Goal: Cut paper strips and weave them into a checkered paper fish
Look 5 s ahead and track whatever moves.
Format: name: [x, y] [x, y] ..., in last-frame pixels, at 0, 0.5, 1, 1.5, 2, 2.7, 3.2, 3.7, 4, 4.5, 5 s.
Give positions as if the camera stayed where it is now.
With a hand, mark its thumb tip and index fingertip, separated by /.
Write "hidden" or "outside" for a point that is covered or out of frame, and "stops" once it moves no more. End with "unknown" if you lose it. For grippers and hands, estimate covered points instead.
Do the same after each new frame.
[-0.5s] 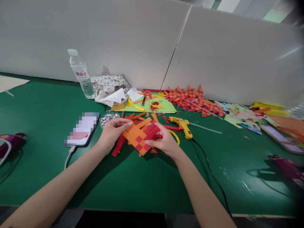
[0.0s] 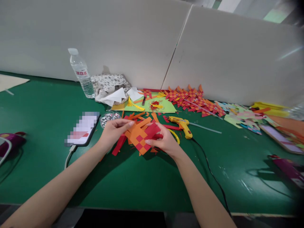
orange and red woven paper piece: [142, 137] [142, 144] [155, 123] [151, 124] [137, 120] [131, 116] [119, 108] [122, 109] [122, 109] [140, 125] [142, 116]
scissors with red and yellow handles: [173, 135] [173, 135] [173, 135] [173, 135] [173, 135] [173, 135] [160, 139] [162, 130] [180, 118] [163, 128] [164, 132]
orange paper strip: [155, 118] [155, 118] [155, 118] [155, 118] [155, 118] [158, 124] [152, 111] hidden hidden hidden hidden
left hand: [133, 122]/[132, 122] [142, 137]/[139, 139] [119, 114]/[114, 110] [140, 132]/[138, 127] [137, 125]/[133, 127] [132, 121]/[132, 120] [123, 115]/[121, 114] [125, 117]/[123, 115] [125, 117]/[123, 116] [138, 125]/[138, 130] [144, 118]/[142, 118]
right hand: [146, 142]/[147, 126] [144, 148]/[143, 130] [157, 126]/[165, 118] [154, 129]/[161, 119] [178, 121]/[176, 123] [162, 127]/[163, 131] [160, 131]/[153, 122] [178, 135]/[169, 131] [195, 125]/[191, 118] [156, 133]/[165, 130] [159, 139]/[166, 131]

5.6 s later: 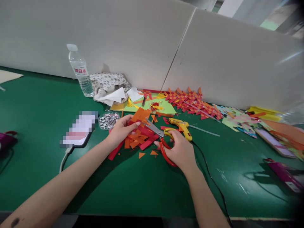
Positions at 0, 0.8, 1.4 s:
orange and red woven paper piece: [142, 123] [146, 126] [147, 127]
left hand: [141, 123]/[140, 122] [146, 130]/[144, 128] [146, 132]/[144, 130]
right hand: [159, 142]/[166, 135] [156, 143]/[164, 134] [154, 145]/[163, 135]

